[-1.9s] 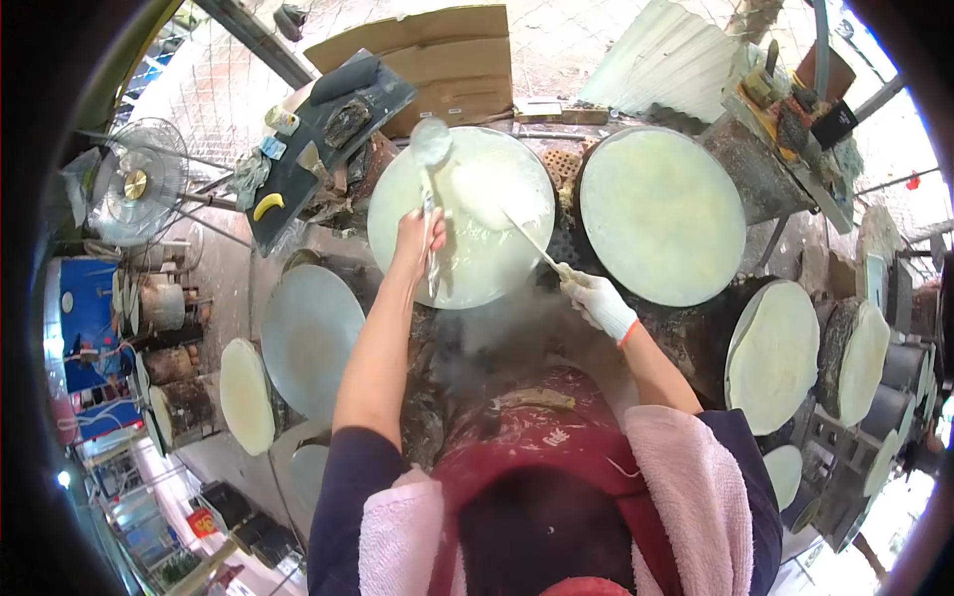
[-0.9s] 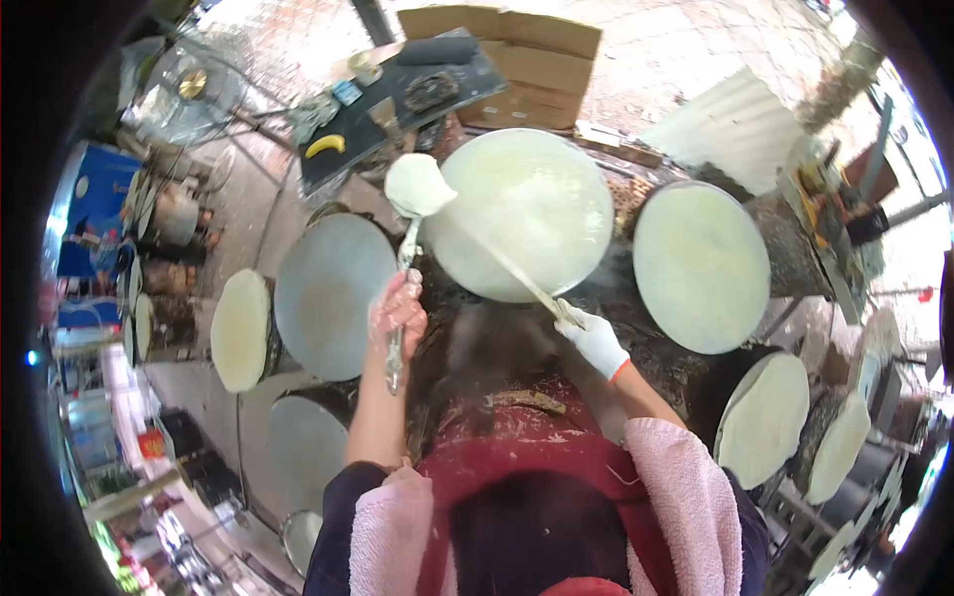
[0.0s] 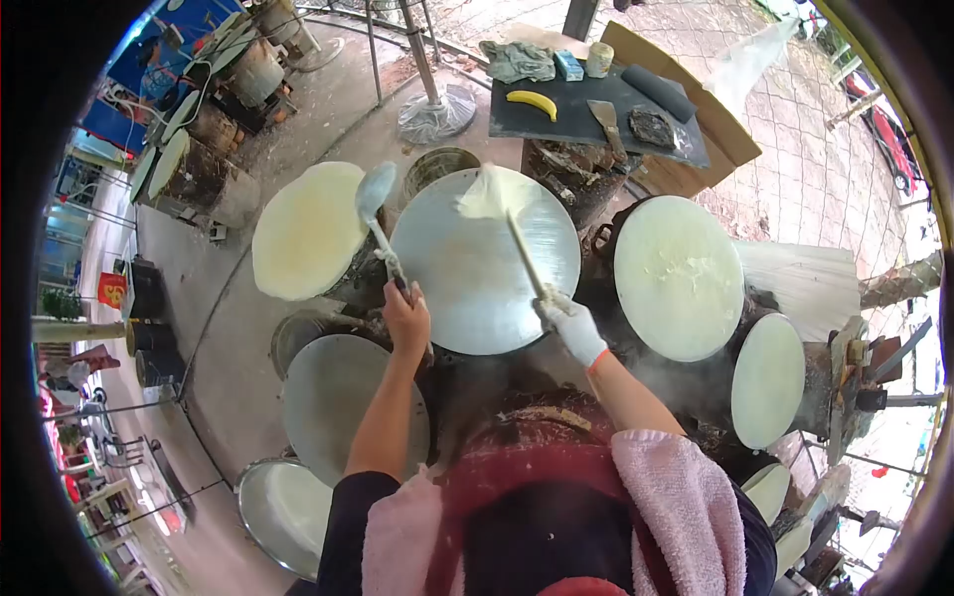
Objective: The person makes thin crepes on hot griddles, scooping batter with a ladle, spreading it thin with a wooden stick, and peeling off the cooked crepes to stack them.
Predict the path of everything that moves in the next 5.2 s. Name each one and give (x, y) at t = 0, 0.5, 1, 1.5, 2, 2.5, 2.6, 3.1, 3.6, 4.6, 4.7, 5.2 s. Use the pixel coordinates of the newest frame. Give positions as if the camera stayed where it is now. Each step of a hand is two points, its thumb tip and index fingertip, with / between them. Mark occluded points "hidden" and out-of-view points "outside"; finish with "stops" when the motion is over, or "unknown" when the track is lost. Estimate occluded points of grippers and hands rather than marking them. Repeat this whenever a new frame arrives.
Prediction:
metal ladle: (383, 244) (380, 317) (394, 371) (395, 388) (398, 310) (474, 374) (455, 370) (341, 433) (357, 449) (452, 417) (455, 418) (465, 390)
long wooden spreading stick: (526, 262) (489, 251) (511, 242) (492, 207) (490, 224) (540, 267) (525, 292) (463, 316) (487, 310) (531, 216) (524, 201) (581, 288)
left hand: (414, 284)/(404, 283) (403, 361)/(408, 363) (427, 404)/(431, 408) (425, 412)/(431, 419) (412, 341)/(403, 348) (479, 419)/(471, 422) (460, 420)/(453, 420) (374, 475)/(377, 477) (392, 481)/(397, 484) (487, 445)/(489, 452) (488, 446)/(492, 453) (492, 416)/(495, 425)
right hand: (549, 305)/(549, 291) (542, 296)/(536, 293) (562, 267)/(552, 257) (557, 236)/(546, 233) (553, 232)/(540, 227) (596, 324)/(581, 323) (555, 344)/(546, 346) (467, 359)/(471, 359) (521, 368)/(531, 371) (586, 254)/(592, 231) (566, 225)/(573, 202) (610, 328)/(601, 316)

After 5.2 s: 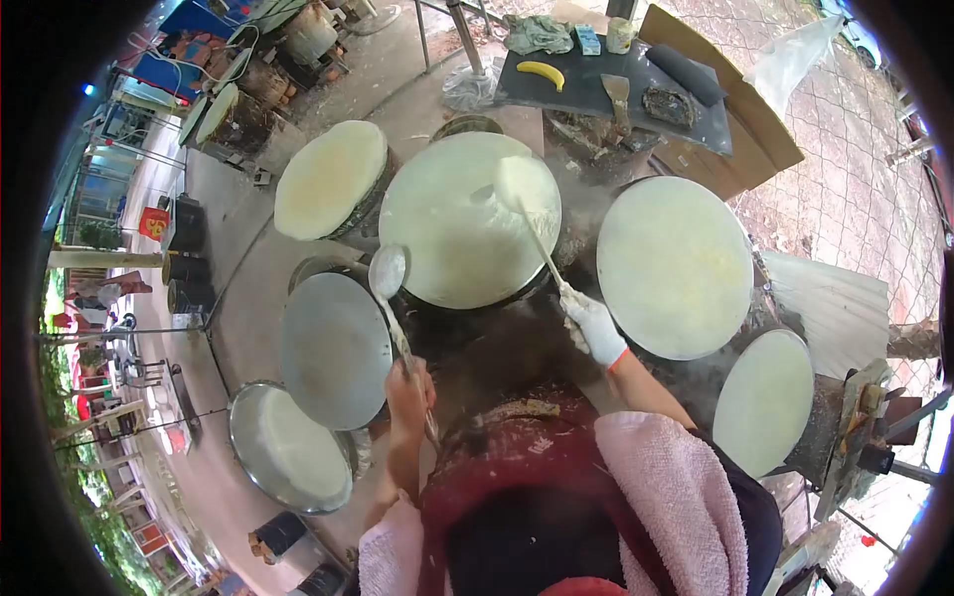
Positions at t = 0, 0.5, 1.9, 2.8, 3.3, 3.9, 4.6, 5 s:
metal ladle: (398, 329) (458, 209) (264, 466) (334, 502) (247, 563) (206, 483) (307, 356) (232, 390)
long wooden spreading stick: (544, 253) (553, 252) (357, 382) (373, 504) (312, 528) (339, 448) (358, 333) (339, 331)
left hand: (419, 360)/(421, 369) (467, 228)/(463, 238) (280, 479)/(284, 483) (334, 504)/(343, 511) (257, 568)/(260, 575) (216, 491)/(224, 496) (318, 367)/(322, 370) (262, 411)/(265, 409)
right hand: (568, 299)/(566, 286) (582, 307)/(579, 292) (396, 452)/(400, 431) (403, 536)/(408, 525) (381, 563)/(373, 545) (379, 508)/(385, 487) (394, 386)/(400, 363) (369, 382)/(377, 364)

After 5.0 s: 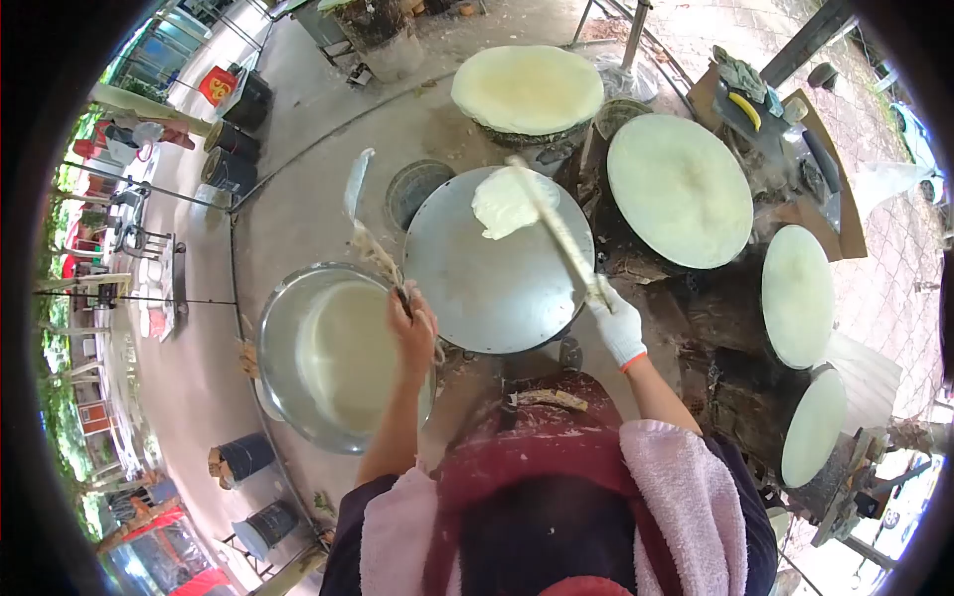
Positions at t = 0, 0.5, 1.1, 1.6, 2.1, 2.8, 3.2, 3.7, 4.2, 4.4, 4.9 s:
metal ladle: (374, 249) (360, 289) (371, 310) (372, 353) (381, 368) (448, 363) (367, 357) (327, 421) (346, 434) (348, 439) (366, 431)
long wooden spreading stick: (560, 234) (520, 242) (505, 239) (510, 203) (510, 233) (521, 293) (473, 319) (503, 336) (541, 326) (567, 321) (558, 256)
left hand: (419, 295)/(421, 293) (383, 326)/(390, 324) (387, 353)/(389, 349) (394, 386)/(393, 388) (403, 391)/(403, 396) (453, 411)/(446, 415) (399, 404)/(398, 401) (345, 435)/(349, 437) (367, 441)/(373, 446) (369, 449)/(375, 447) (391, 441)/(396, 443)
right hand: (585, 302)/(591, 285) (557, 302)/(557, 287) (567, 274)/(558, 265) (574, 240)/(561, 231) (562, 239)/(551, 235) (595, 287)/(586, 285) (493, 364)/(488, 367) (503, 371)/(503, 383) (563, 365)/(570, 370) (601, 355)/(609, 353) (617, 297)/(619, 274)

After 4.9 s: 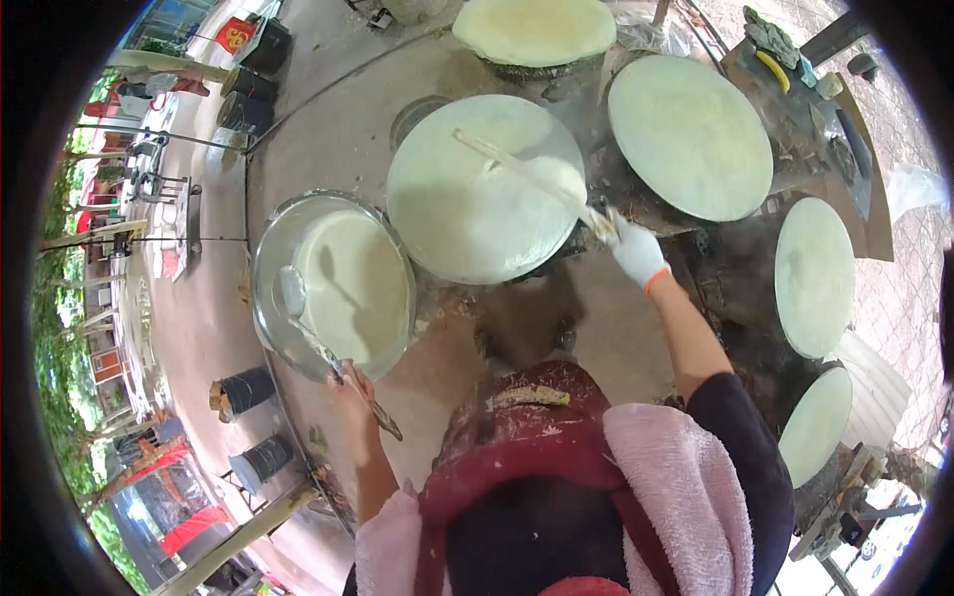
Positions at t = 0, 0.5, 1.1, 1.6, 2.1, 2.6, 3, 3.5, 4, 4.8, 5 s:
metal ladle: (320, 349) (361, 306) (475, 169) (448, 233) (481, 261) (706, 536) (755, 574) (798, 559) outside (724, 578) (765, 572)
long wooden spreading stick: (544, 185) (592, 189) (585, 229) (482, 267) (536, 331) (718, 542) (749, 529) outside outside outside (694, 576)
thin crepe with browned centre: (726, 546) (726, 546) (726, 546) (726, 546) (726, 546) (726, 546) (721, 578) outside outside outside outside
left hand: (344, 361)/(350, 364) (389, 334)/(394, 342) (482, 189)/(480, 201) (459, 237)/(453, 244) (458, 262)/(442, 285) (693, 526)/(685, 547) (753, 569)/(743, 584) (798, 553)/(790, 562) outside (717, 572)/(725, 568) (750, 569)/(758, 565)
right hand: (606, 234)/(612, 211) (596, 261)/(600, 242) (598, 296)/(599, 280) (492, 316)/(492, 307) (528, 397)/(548, 377) (665, 555)/(670, 557) (719, 545)/(726, 548) outside outside outside (674, 569)/(669, 571)

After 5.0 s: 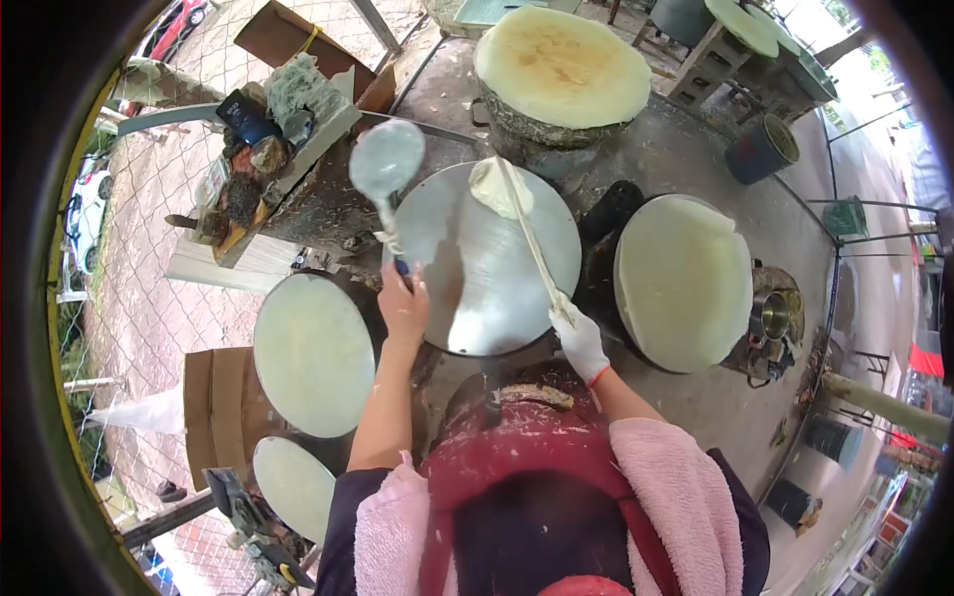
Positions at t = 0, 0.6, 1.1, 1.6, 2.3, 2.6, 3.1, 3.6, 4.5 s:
metal ladle: (389, 226) (341, 324) (369, 349) (381, 382) (387, 317) (422, 380) (359, 408) (357, 455) (434, 431)
long wooden spreading stick: (532, 241) (539, 230) (523, 236) (484, 259) (479, 223) (504, 300) (429, 341) (490, 358) (525, 293)
left hand: (420, 268)/(402, 263) (368, 354)/(372, 358) (390, 368)/(398, 376) (405, 395)/(413, 403) (403, 350)/(394, 354) (438, 419)/(427, 419) (385, 444)/(386, 441) (385, 478)/(389, 480) (460, 449)/(466, 456)
right hand: (557, 316)/(566, 294) (561, 297)/(562, 283) (560, 263)/(553, 260) (555, 273)/(542, 271) (555, 236)/(542, 227) (582, 298)/(567, 293) (453, 376)/(454, 382) (498, 378)/(505, 381) (581, 334)/(587, 315)

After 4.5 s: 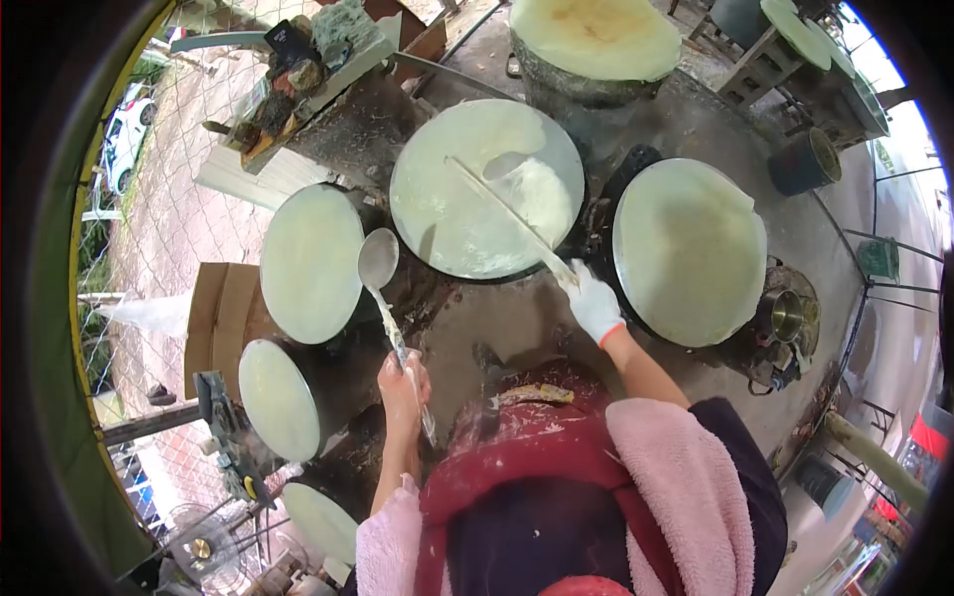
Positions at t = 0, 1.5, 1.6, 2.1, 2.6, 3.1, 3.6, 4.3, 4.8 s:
metal ladle: (391, 325) (427, 215) (442, 184) (439, 240) (375, 251) (397, 299) (343, 294) (389, 397) (442, 517)
long wooden spreading stick: (519, 221) (560, 217) (543, 226) (527, 264) (500, 257) (606, 182) (647, 78) outside outside
thin pale crepe: (690, 252) (690, 252) (690, 252) (690, 252) (690, 252) (695, 251) (773, 218) (591, 3) (578, 29)
left hand: (412, 350)/(418, 359) (443, 232)/(443, 242) (456, 200)/(456, 208) (456, 250)/(456, 254) (366, 277)/(379, 284) (377, 320)/(395, 323) (333, 316)/(344, 314) (389, 425)/(397, 415) (453, 536)/(456, 531)
right hand: (569, 271)/(580, 257) (591, 273)/(585, 262) (585, 289)/(581, 275) (525, 315)/(526, 304) (538, 322)/(557, 302) (629, 242)/(648, 224) (747, 154)/(748, 136) outside (647, 40)/(668, 41)

